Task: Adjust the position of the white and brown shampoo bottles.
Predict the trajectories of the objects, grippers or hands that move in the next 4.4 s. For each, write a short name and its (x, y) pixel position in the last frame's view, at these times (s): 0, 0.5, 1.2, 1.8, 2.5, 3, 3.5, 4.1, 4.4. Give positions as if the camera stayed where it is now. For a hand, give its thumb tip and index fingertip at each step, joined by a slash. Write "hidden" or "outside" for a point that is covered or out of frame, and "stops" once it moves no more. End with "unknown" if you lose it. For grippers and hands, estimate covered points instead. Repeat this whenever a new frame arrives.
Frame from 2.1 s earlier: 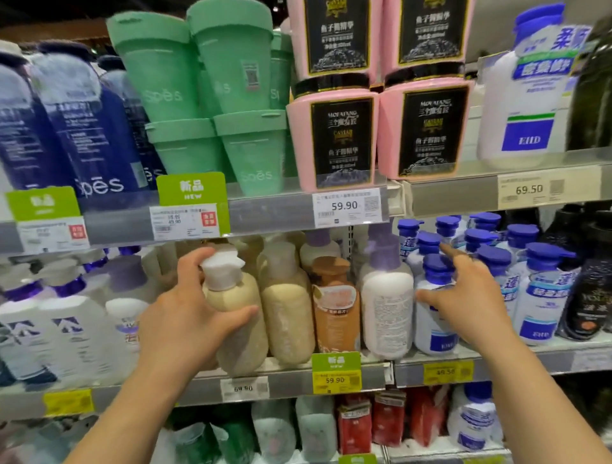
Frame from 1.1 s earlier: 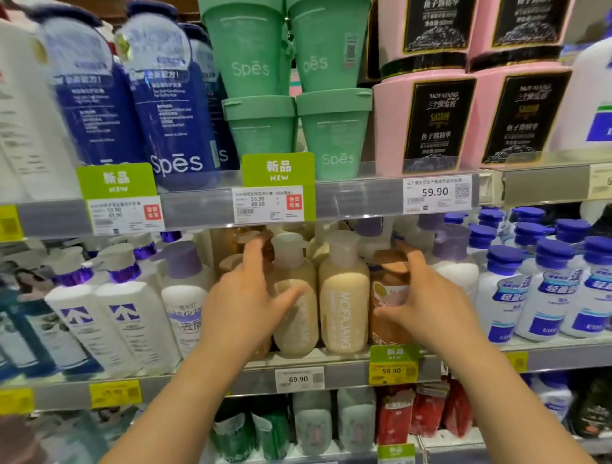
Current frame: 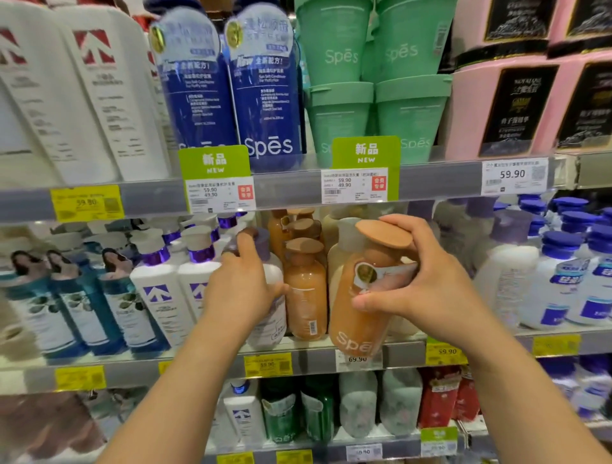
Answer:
brown Spes bottle with round tag: (370, 289) (325, 291) (258, 288) (261, 296) (264, 285) stops
white bottle with lavender pump: (265, 295) (261, 298) (185, 312) (220, 322) (259, 344) (372, 311) (542, 267) (513, 269) (506, 268)
left hand: (288, 282)/(246, 238) (283, 304)/(247, 257) (229, 314)/(167, 224) (249, 326)/(190, 233) (284, 346)/(235, 244) (385, 327)/(345, 220) (536, 295)/(512, 214) (502, 270)/(462, 227) (497, 271)/(454, 214)
right hand: (355, 308)/(374, 223) (307, 303)/(324, 222) (240, 301)/(258, 227) (249, 293)/(261, 269) (289, 267)/(288, 244) (357, 262)/(338, 242) (588, 249)/(582, 250) outside/(604, 268) (579, 273)/(570, 274)

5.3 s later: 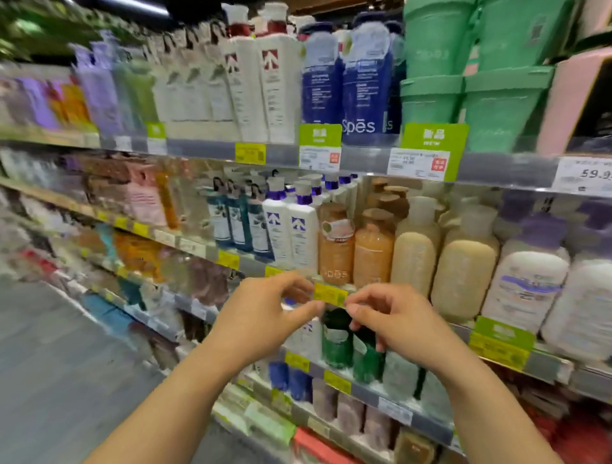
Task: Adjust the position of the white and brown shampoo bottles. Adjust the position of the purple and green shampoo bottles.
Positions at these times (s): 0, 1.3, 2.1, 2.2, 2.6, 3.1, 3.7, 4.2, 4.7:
purple Room Plus shampoo bottle: hidden hidden (66, 179) (66, 179) (66, 179) (66, 179) (66, 179) (50, 176) (9, 156)
left hand: (325, 303)/(315, 289) (132, 228)/(130, 230) outside outside outside outside (11, 163)/(11, 163) (8, 155)/(8, 154) outside
right hand: (349, 306)/(344, 309) (166, 232)/(160, 232) (31, 223)/(24, 224) (19, 222)/(14, 223) (15, 209)/(11, 210) (28, 180)/(38, 174) (52, 173)/(73, 171) (39, 175)/(53, 166) (2, 160)/(4, 139)

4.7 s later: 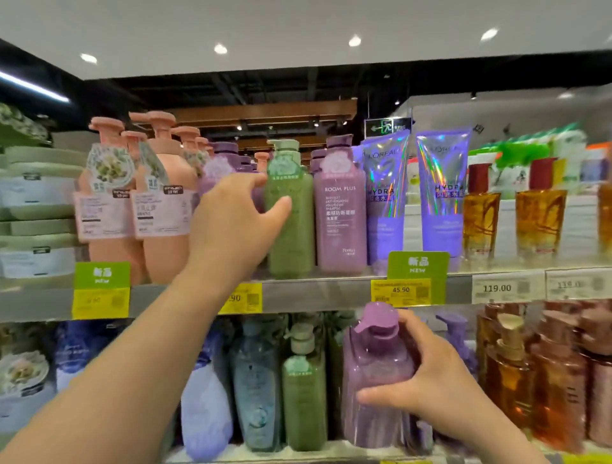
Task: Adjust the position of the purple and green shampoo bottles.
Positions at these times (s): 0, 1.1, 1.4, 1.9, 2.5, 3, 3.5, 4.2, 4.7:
purple Room Plus shampoo bottle: (377, 378) (355, 196) (335, 186) (283, 198) (280, 186) (284, 209) stops
green Room Plus shampoo bottle: (290, 212) (289, 213) (242, 142) (213, 204) (282, 300) (347, 358) (357, 378) (352, 384) (351, 363)
left hand: (289, 196)/(269, 176) (326, 190)/(296, 162) (274, 101)/(229, 86) (244, 145)/(208, 137) (316, 275)/(284, 244) (382, 371)/(352, 303) (387, 384)/(361, 335) (357, 367)/(335, 340) (264, 364)/(254, 356)
right hand: (357, 408)/(366, 316) (339, 163)/(346, 133) (306, 150)/(326, 114) (257, 204)/(281, 150) (268, 194)/(297, 192) (365, 282)/(355, 274) (370, 365)/(368, 329) (361, 362)/(369, 337) (317, 387)/(313, 371)

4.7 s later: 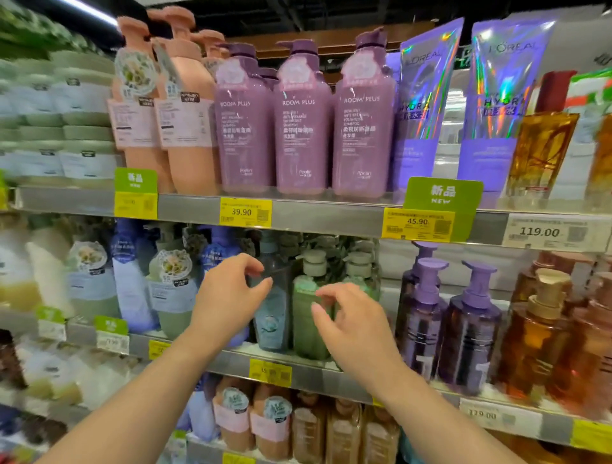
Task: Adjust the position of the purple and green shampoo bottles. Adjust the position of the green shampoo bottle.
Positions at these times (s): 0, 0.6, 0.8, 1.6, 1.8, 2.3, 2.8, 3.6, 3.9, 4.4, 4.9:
teal pump shampoo bottle: (273, 301) (238, 296) (218, 293) (128, 328) (168, 363) hidden hidden hidden hidden hidden hidden
left hand: (271, 280)/(263, 271) (251, 287)/(252, 270) (253, 300)/(253, 260) (224, 345)/(255, 286) (267, 373)/(294, 306) unknown
right hand: (314, 304)/(314, 291) (265, 281)/(272, 269) (244, 299)/(271, 272) (219, 316)/(256, 270) (259, 328)/(299, 271) unknown

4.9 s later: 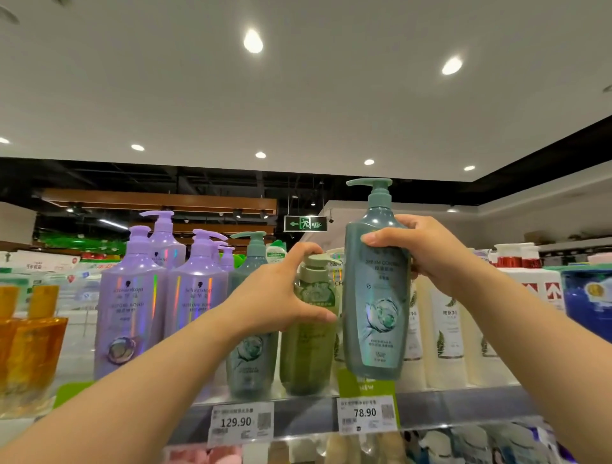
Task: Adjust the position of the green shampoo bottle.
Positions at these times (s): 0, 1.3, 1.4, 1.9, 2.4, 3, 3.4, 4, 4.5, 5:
teal pump shampoo bottle: (377, 287) (303, 315) (303, 315) (307, 317) (307, 313) outside hidden hidden hidden hidden
green Room Plus shampoo bottle: (309, 327) (239, 341) (242, 343) (255, 359) (219, 400) hidden hidden outside outside outside
left hand: (337, 318)/(325, 254) (271, 310)/(251, 236) (271, 310)/(255, 240) (285, 330)/(270, 259) (253, 362)/(235, 283) outside unknown
right hand: (363, 239)/(362, 232) (282, 287)/(309, 266) (284, 287)/(307, 272) (295, 281)/(312, 276) (304, 282)/(319, 274) outside unknown

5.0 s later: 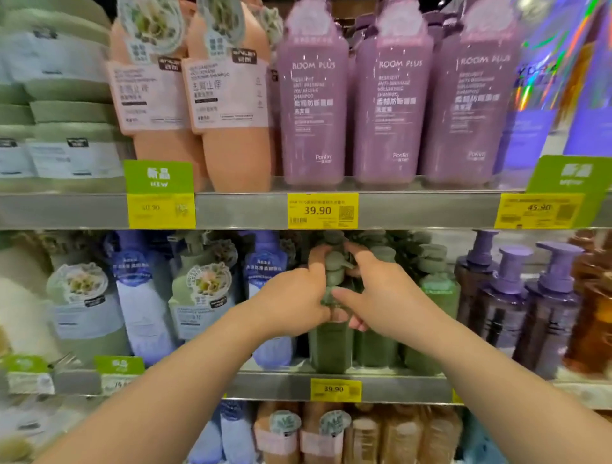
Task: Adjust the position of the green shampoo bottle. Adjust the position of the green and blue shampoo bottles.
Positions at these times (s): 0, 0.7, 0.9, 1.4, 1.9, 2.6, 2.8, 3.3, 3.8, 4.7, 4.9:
blue pump shampoo bottle: (268, 292) (268, 292) (268, 292) (262, 305) (267, 311) (263, 313) (261, 328) (255, 314) (195, 340) (57, 308) (60, 305)
sage green pump bottle with round tag: (202, 295) (202, 295) (202, 295) (208, 306) (215, 307) (219, 304) (216, 303) (207, 301) (157, 321) stops
sage green pump bottle with round tag: (84, 304) (84, 304) (84, 304) (84, 304) (84, 304) (84, 304) (84, 304) (84, 304) (84, 304) (13, 297) outside
left hand: (342, 311)/(326, 244) (208, 290)/(177, 268) (220, 294)/(167, 255) (231, 299)/(182, 274) (235, 307)/(195, 271) (238, 307)/(192, 279) (235, 306)/(185, 274) (219, 308)/(171, 277) (76, 290)/(23, 266) outside outside
right hand: (333, 287)/(342, 236) (290, 291)/(301, 257) (253, 287)/(272, 255) (240, 265)/(255, 273) (240, 322)/(267, 273) (239, 330)/(254, 266) (239, 340)/(254, 278) (231, 327)/(244, 266) (166, 356)/(179, 290) outside/(34, 256) (5, 325)/(33, 261)

